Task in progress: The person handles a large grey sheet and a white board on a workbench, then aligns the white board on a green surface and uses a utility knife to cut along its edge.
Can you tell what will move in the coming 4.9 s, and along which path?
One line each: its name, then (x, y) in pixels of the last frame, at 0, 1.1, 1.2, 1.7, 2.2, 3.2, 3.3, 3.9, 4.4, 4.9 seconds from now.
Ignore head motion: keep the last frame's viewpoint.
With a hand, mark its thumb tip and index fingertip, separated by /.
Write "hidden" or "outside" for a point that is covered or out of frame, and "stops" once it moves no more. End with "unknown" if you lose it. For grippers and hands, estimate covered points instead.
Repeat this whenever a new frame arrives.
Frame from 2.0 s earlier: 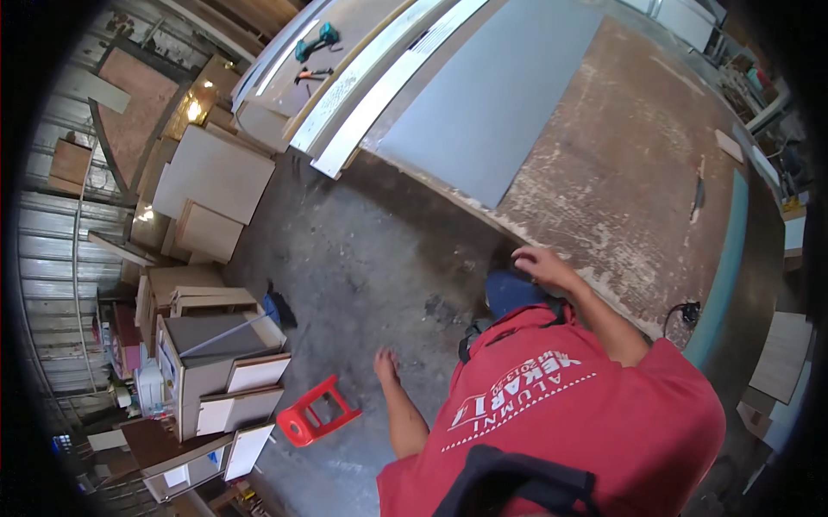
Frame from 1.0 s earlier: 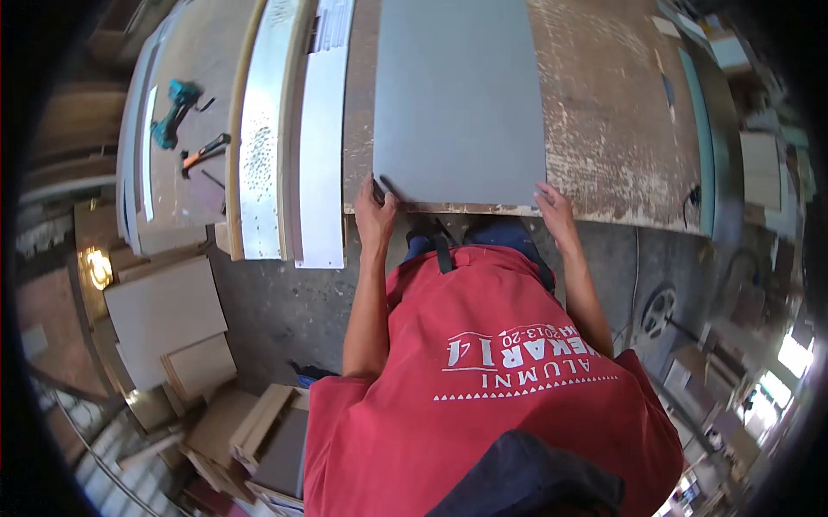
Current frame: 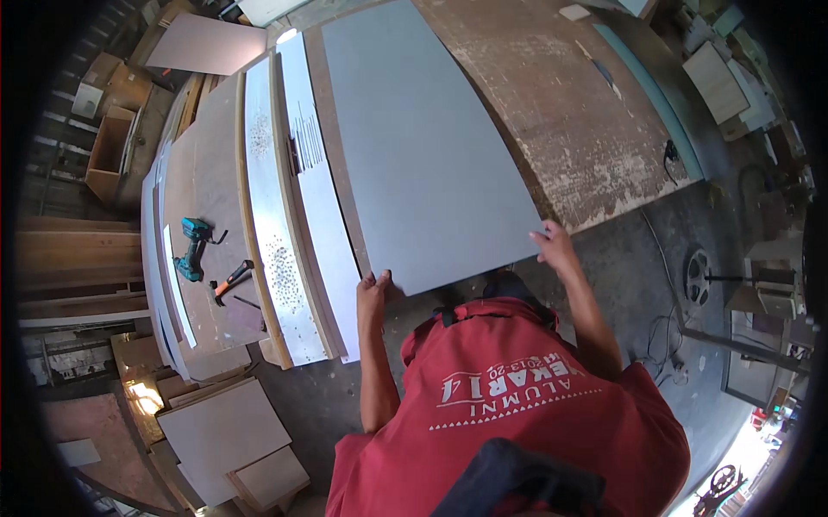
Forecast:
large grey laminate sheet: (420, 142) (421, 117) (430, 100) (526, 108) (490, 119) (469, 123) (473, 123) (472, 109) (478, 93) (478, 93)
left hand: (383, 269)/(386, 271) (387, 265)/(402, 238) (389, 261)/(401, 236) (403, 251)/(410, 237) (430, 237)/(438, 222) (379, 294)/(388, 285) (382, 286)/(392, 277) (406, 347)/(401, 339) (437, 421)/(439, 420) (399, 467)/(399, 464)
right hand: (533, 235)/(537, 232) (514, 222)/(498, 192) (530, 200)/(520, 168) (664, 188)/(640, 165) (616, 196)/(589, 183) (566, 229)/(567, 229) (569, 227)/(569, 228) (597, 195)/(596, 196) (513, 201)/(513, 194) (292, 361)/(290, 357)

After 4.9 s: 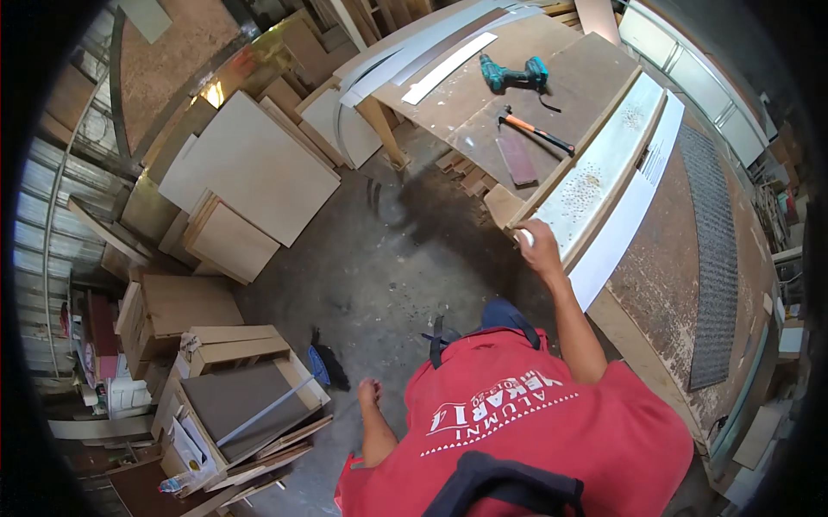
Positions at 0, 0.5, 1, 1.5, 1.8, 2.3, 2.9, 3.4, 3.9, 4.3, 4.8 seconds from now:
narrow white board: (449, 67) (449, 67) (403, 153) (343, 293) (313, 376) outside (690, 495) (725, 477) (720, 493) (731, 485) (751, 460)
left hand: (372, 378)/(374, 376) (417, 387)/(422, 387) (452, 341)/(454, 343) (487, 350)/(492, 349) (509, 419)/(507, 419) (566, 448)/(566, 443) (666, 496)/(665, 493) (707, 484)/(710, 479) (715, 492)/(718, 485) (729, 483)/(731, 477) (751, 458)/(752, 451)
right hand: (524, 231)/(524, 227) (429, 128)/(428, 119) (335, 147)/(329, 137) (309, 266)/(289, 260) (348, 351)/(323, 358) (487, 495)/(501, 513) (618, 514)/(638, 516) (561, 511)/(553, 516) (582, 513)/(578, 514) outside outside

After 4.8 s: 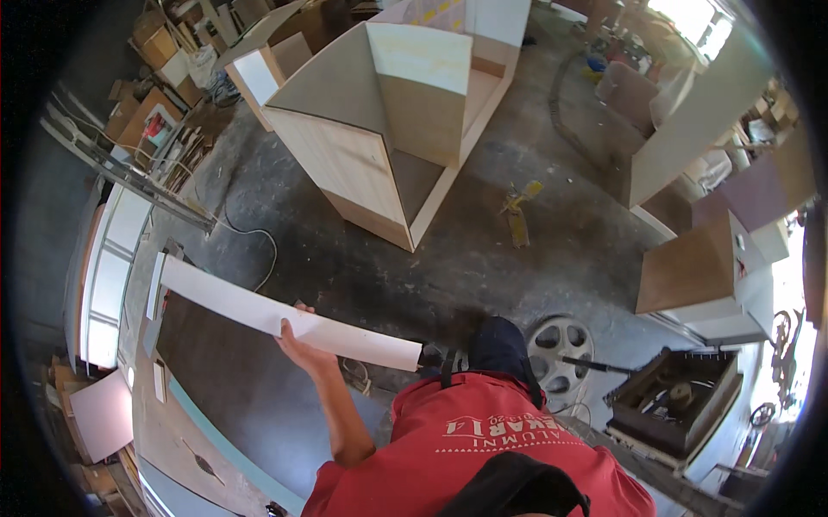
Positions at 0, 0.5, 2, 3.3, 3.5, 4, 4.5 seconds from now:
narrow white board: (287, 323) (261, 374) (240, 400) (532, 475) (515, 511) outside outside
red utility knife: hidden hidden (179, 305) (412, 452) (420, 480) outside (274, 490)
left hand: (284, 321)/(281, 309) (260, 368)/(253, 369) (249, 368)/(256, 383) (535, 445)/(542, 451) (531, 481)/(535, 483) outside outside
right hand: (533, 399)/(533, 402) (501, 246)/(503, 246) (182, 308)/(182, 302) (421, 452)/(412, 448) (432, 480)/(425, 473) outside (285, 495)/(270, 486)

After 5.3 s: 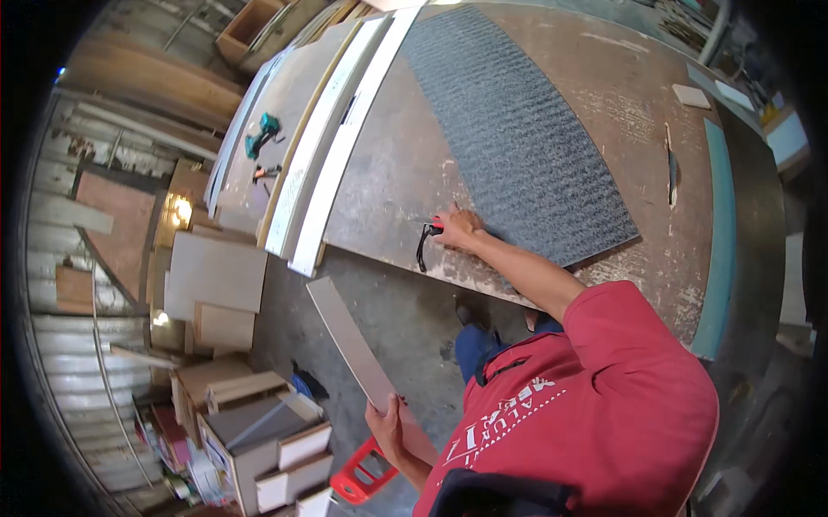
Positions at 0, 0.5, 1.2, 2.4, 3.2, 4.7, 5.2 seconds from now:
large grey laminate sheet: (517, 136) (512, 138) (576, 172) (583, 216) (604, 225) (635, 245) (635, 240)
narrow white board: (369, 372) (332, 271) (454, 246) (583, 242) (559, 274) (633, 259) (661, 245)
red utility knife: (437, 224) (559, 275) (625, 298) (705, 344) (699, 338) (701, 335) (720, 333)
left hand: (393, 389)/(388, 386) (341, 283)/(340, 277) (455, 271)/(454, 261) (569, 265)/(563, 254) (543, 292)/(539, 285) (634, 254)/(624, 257) (654, 243)/(649, 246)
right hand: (436, 239)/(444, 219) (542, 272)/(552, 283) (616, 299)/(624, 303) (697, 341)/(704, 337) (691, 338)/(703, 326) (697, 335)/(707, 319) (715, 328)/(721, 316)

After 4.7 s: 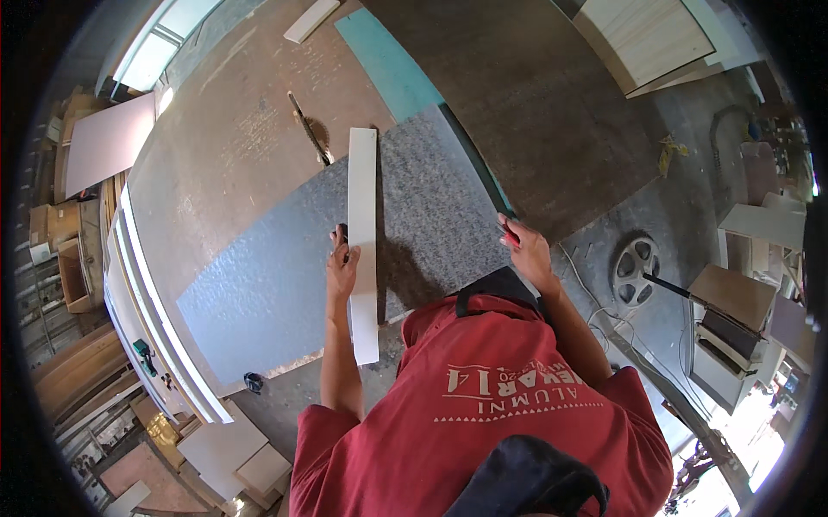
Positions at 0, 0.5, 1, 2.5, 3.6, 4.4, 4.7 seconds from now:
large grey laminate sheet: (343, 246) (331, 251) (316, 274) hidden (325, 232) stops
narrow white board: (364, 246) (370, 215) (327, 235) (387, 406) (394, 424) (335, 471) (282, 470)
red utility knife: (510, 235) (525, 223) (453, 265) hidden (338, 413) (199, 312) (207, 241)
black tape measure with strap: (254, 381) hidden hidden hidden (333, 423) (194, 327) (191, 204)
left hand: (356, 246)/(355, 252) (356, 226)/(360, 227) (330, 262)/(339, 257) (382, 405)/(389, 404) (391, 430)/(394, 426) (342, 468)/(340, 467) (291, 469)/(289, 467)
right hand: (504, 238)/(503, 213) (512, 225)/(511, 204) (439, 274)/(439, 256) (339, 309)/(342, 305) (344, 415)/(335, 412) (198, 325)/(199, 306) (198, 248)/(211, 240)

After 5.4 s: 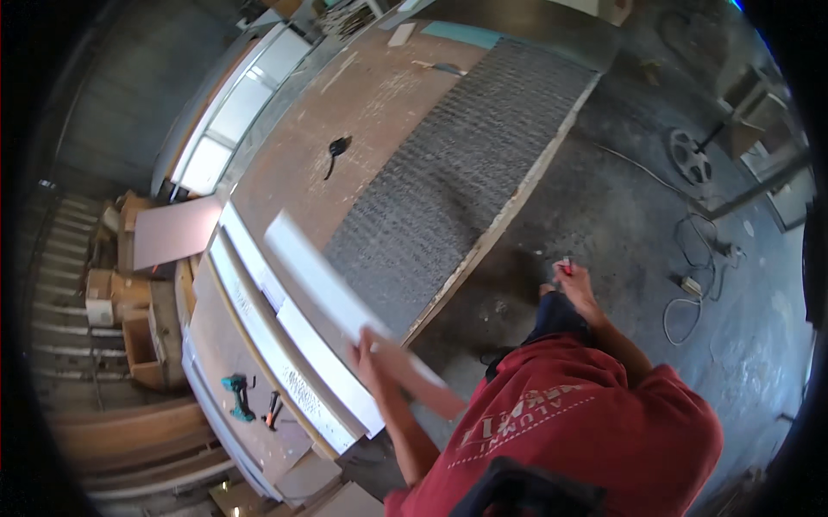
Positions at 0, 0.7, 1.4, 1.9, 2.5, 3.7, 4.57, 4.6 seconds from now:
narrow white board: (358, 321) (521, 108) (565, 92) (544, 71) stops
red utility knife: (567, 269) (640, 189) (619, 130) (603, 96) (595, 100) stops
left hand: (359, 336)/(359, 334) (519, 105)/(519, 105) (568, 88)/(572, 90) (525, 58)/(511, 49) (537, 71)/(513, 60) (532, 67)/(510, 59) stops
right hand: (555, 267)/(554, 270) (633, 188)/(635, 188) (625, 118)/(618, 92) (599, 102)/(596, 87) stops

